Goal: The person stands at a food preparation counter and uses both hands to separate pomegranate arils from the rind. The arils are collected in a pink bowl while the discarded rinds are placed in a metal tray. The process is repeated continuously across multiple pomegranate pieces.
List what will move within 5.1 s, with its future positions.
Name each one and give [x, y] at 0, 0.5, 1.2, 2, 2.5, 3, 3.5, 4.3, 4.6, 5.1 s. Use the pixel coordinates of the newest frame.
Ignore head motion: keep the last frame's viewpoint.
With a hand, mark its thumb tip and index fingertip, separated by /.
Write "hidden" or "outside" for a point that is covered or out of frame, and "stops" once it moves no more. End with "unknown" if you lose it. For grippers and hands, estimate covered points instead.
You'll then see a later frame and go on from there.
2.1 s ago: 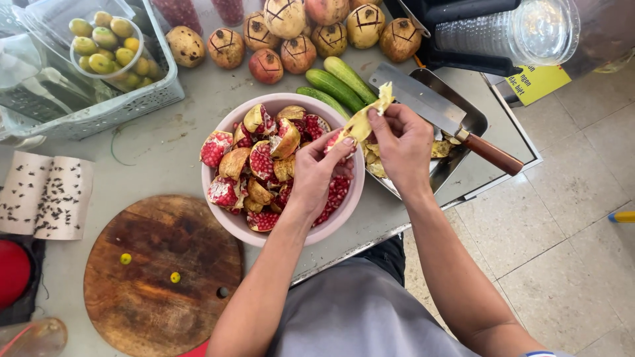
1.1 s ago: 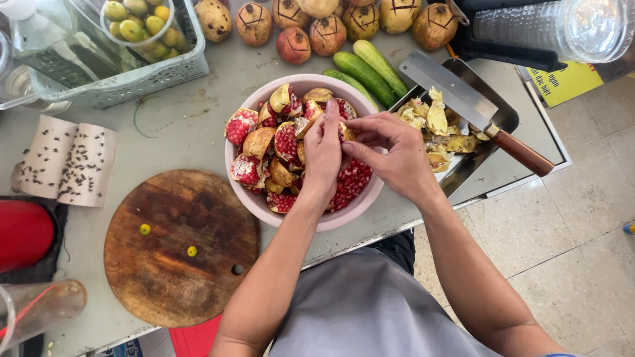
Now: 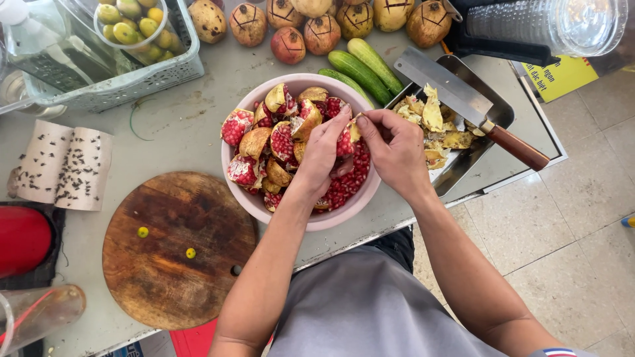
pomegranate segment with red arils: [345, 140] [345, 136] [352, 130] [351, 126] [317, 132] [320, 134] stops
small scrap of pomegranate rind: [354, 129] [432, 91] hidden hidden hidden hidden hidden hidden hidden hidden
left hand: [344, 113]/[360, 124] [332, 108]/[353, 131] [342, 114]/[361, 115] [350, 131]/[351, 110] [317, 137]/[314, 113] [322, 139]/[318, 115] [326, 138]/[319, 113] [329, 143]/[319, 122] stops
right hand: [360, 121]/[359, 120] [428, 105]/[427, 98] [364, 131]/[367, 123] [377, 127]/[376, 116] [337, 128]/[332, 127] [336, 128]/[332, 128] [339, 123]/[334, 127] [341, 123]/[334, 126] [335, 131]/[333, 130] [341, 128]/[334, 126]

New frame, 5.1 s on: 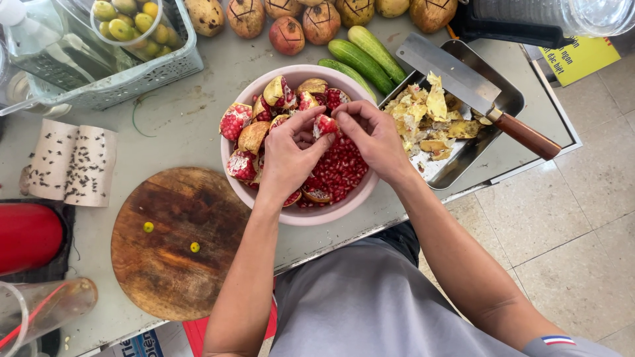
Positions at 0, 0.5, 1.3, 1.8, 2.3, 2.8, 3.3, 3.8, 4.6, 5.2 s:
pomegranate segment with red arils: [324, 126] [325, 124] [322, 123] [322, 121] [318, 119] [322, 123] [322, 121] [288, 173] [325, 122] [324, 123]
left hand: [331, 137]/[322, 108] [330, 136]/[319, 105] [328, 135]/[319, 105] [328, 131]/[319, 102] [317, 123]/[311, 97] [323, 127]/[319, 102] [321, 127]/[318, 105] [285, 184]/[286, 162] [310, 119]/[324, 116] [308, 123]/[319, 113]
right hand: [343, 119]/[336, 116] [342, 118]/[336, 113] [336, 122]/[333, 117] [336, 121]/[334, 118] [343, 117]/[336, 114] [345, 118]/[338, 116] [346, 119]/[334, 110] [305, 171]/[300, 162] [339, 117]/[334, 115] [342, 114]/[333, 115]

